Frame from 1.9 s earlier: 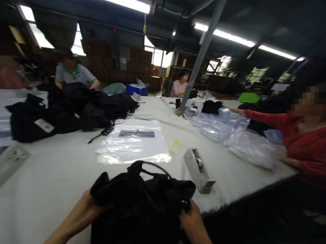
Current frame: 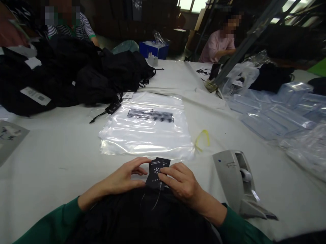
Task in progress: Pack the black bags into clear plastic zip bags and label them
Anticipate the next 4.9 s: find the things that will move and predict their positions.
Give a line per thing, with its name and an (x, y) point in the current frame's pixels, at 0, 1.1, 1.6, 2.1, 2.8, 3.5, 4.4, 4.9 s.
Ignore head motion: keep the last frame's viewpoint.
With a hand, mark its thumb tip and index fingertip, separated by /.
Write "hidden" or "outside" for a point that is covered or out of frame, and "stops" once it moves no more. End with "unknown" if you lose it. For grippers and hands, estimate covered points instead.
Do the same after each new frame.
black drawstring bag: (145, 217) hidden outside (147, 243) (148, 235) (153, 189) stops
clear plastic zip bag: (148, 125) (148, 125) (148, 125) (148, 125) (148, 125) (148, 125) (155, 129) (152, 129)
left hand: (143, 184)/(152, 161) (118, 186)/(115, 178) (129, 185)/(125, 183) (126, 185)/(123, 184) (148, 178)/(147, 179) (137, 145)/(137, 141) (146, 130)/(143, 130) (131, 129)/(132, 131)

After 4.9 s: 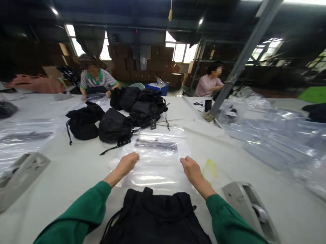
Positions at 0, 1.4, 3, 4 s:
clear plastic zip bag: (157, 159) (159, 160) (159, 167) (158, 185)
left hand: (138, 159)/(139, 161) (168, 177)/(169, 166) (127, 189)/(125, 188) (116, 207)/(114, 214)
right hand: (185, 162)/(183, 164) (186, 148)/(190, 153) (194, 198)/(191, 202) (210, 229)/(206, 236)

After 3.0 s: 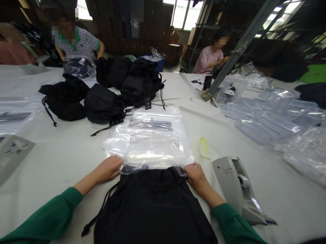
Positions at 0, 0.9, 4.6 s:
black drawstring bag: (153, 209) (153, 209) (155, 191)
clear plastic zip bag: (154, 146) (154, 162) (154, 187)
left hand: (122, 167)/(120, 167) (112, 183)/(112, 188) (123, 198)/(123, 193)
right hand: (186, 171)/(184, 174) (200, 196)/(196, 200) (200, 218)/(193, 206)

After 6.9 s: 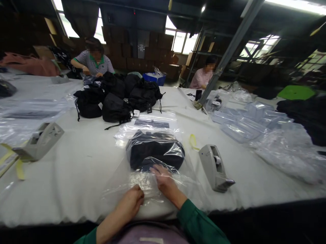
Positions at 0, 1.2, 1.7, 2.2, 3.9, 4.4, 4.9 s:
clear plastic zip bag: (153, 171) (155, 170) (155, 170) (156, 173) (155, 179) (160, 181) (155, 173)
left hand: (144, 198)/(142, 194) (144, 168)/(145, 170) (141, 176)/(141, 177) (112, 198)/(110, 188) (110, 218)/(107, 217) (148, 160)/(149, 160) (128, 196)/(135, 187)
right hand: (156, 175)/(150, 169) (160, 179)/(162, 174) (180, 170)/(188, 162) (185, 181)/(197, 171) (211, 220)/(207, 214) (174, 177)/(167, 174) (178, 187)/(170, 181)

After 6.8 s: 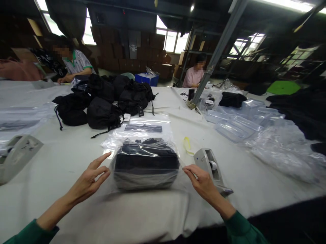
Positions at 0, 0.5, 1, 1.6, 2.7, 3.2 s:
left hand: (108, 174)/(107, 175) (110, 168)/(108, 172) (117, 159)/(117, 165) (114, 158)/(111, 164) (112, 160)/(107, 167) (149, 167)/(145, 156)
right hand: (186, 170)/(183, 171) (184, 164)/(182, 168) (187, 162)/(187, 169) (165, 182)/(167, 156) (174, 156)/(173, 152) (173, 156)/(172, 150)

